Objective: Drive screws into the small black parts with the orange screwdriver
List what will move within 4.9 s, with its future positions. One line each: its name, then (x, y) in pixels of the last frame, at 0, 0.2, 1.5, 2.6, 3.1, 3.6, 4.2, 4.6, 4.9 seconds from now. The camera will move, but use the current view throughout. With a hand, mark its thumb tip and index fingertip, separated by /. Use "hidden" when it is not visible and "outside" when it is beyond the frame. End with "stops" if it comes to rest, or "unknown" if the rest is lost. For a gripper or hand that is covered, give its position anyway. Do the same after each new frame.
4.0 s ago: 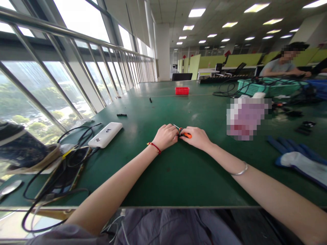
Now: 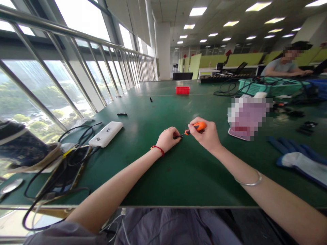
orange and black screwdriver: (194, 129) (194, 130) (193, 129) (190, 130) (192, 125) (185, 132) (186, 133) (191, 129) (191, 130)
small black plastic part: (177, 137) (177, 137) (178, 138) (177, 136) (176, 133) (178, 134) (179, 134) (178, 137) (147, 122)
left hand: (179, 139)/(178, 138) (179, 139)/(178, 138) (179, 139)/(178, 139) (178, 136)/(177, 137) (175, 135)/(175, 134) (177, 137)/(178, 135) (178, 136)/(177, 135) (178, 140)/(178, 140) (149, 124)/(148, 125)
right hand: (189, 126)/(191, 131) (188, 127)/(191, 131) (188, 127)/(191, 131) (186, 133)/(186, 126) (186, 128)/(187, 128) (184, 135)/(181, 134) (183, 136)/(182, 135) (186, 130)/(185, 130) (187, 131)/(186, 132)

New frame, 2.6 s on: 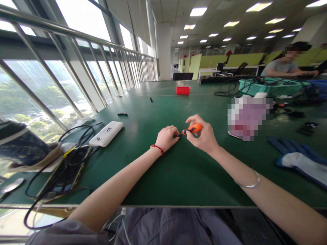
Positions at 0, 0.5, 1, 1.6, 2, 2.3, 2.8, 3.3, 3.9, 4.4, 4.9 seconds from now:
orange and black screwdriver: (191, 130) (192, 125) (185, 132) (186, 133) (191, 129) (191, 130) (190, 130) (190, 130) (190, 130) (193, 127) (200, 120)
small black plastic part: (177, 136) (176, 133) (178, 134) (179, 134) (178, 137) (148, 122) (128, 129) (128, 129) (128, 128) (148, 128) (177, 135)
left hand: (178, 136)/(177, 137) (175, 134)/(176, 134) (177, 137)/(178, 135) (178, 136)/(177, 135) (178, 140)/(178, 140) (149, 124)/(148, 125) (130, 125)/(127, 126) (130, 127)/(125, 127) (129, 127)/(125, 127) (148, 129)/(147, 129) (179, 137)/(180, 136)
right hand: (186, 133)/(186, 126) (187, 128)/(187, 128) (184, 135)/(181, 134) (184, 136)/(182, 135) (187, 130)/(186, 130) (187, 131)/(186, 132) (187, 132)/(185, 132) (187, 132)/(186, 133) (187, 133)/(185, 134) (188, 126)/(187, 127) (198, 117)/(201, 119)

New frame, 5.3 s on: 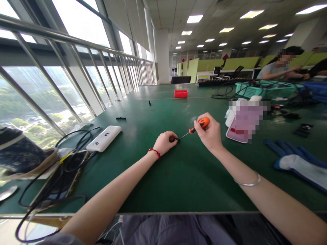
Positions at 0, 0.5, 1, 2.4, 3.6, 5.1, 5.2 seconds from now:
right hand: (194, 122)/(199, 125) (192, 122)/(198, 126) (194, 121)/(196, 123) (190, 126)/(194, 118) (193, 121)/(197, 124) (191, 125)/(194, 118) (190, 124)/(191, 126)

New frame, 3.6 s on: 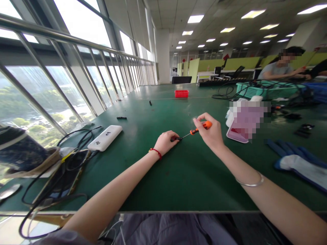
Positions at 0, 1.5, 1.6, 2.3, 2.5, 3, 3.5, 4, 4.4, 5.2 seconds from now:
orange and black screwdriver: (198, 129) (196, 128) (197, 130) (190, 127) (194, 131) (196, 130) (195, 131) (194, 133) stops
right hand: (194, 121)/(198, 124) (192, 125)/(194, 118) (191, 124)/(192, 125) (189, 128)/(192, 117) (190, 127)/(190, 125) (193, 125)/(194, 132) (191, 126)/(192, 132) (187, 129)/(190, 125) stops

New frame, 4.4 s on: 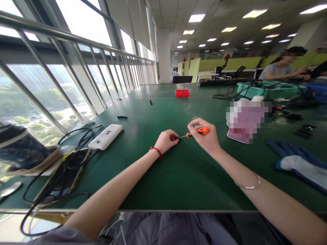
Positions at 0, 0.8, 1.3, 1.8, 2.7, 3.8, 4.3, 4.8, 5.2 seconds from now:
orange and black screwdriver: (196, 133) (195, 134) (193, 132) (190, 127) (195, 132) (188, 132) (188, 133) stops
right hand: (189, 129)/(191, 127) (188, 130)/(189, 126) (190, 130)/(190, 120) (189, 130)/(195, 113) (189, 127)/(193, 122) (183, 136)/(182, 133) (184, 137)/(183, 135) stops

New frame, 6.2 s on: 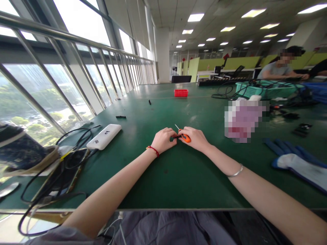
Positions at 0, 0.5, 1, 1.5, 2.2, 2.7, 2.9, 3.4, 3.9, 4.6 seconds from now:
orange and black screwdriver: (184, 135) (191, 128) (195, 127) stops
small black plastic part: (178, 137) (177, 136) (161, 126) (126, 125) (127, 132) stops
left hand: (175, 139)/(177, 139) (176, 138)/(176, 138) (161, 129)/(161, 129) (127, 127)/(125, 126) (127, 128)/(121, 130) (128, 129)/(123, 131) (128, 129)/(123, 131) (128, 130)/(123, 131) (129, 129)/(124, 132) (126, 129)/(124, 129)
right hand: (181, 138)/(179, 137) (186, 131)/(185, 130) (192, 128)/(190, 129) (192, 130)/(191, 131) stops

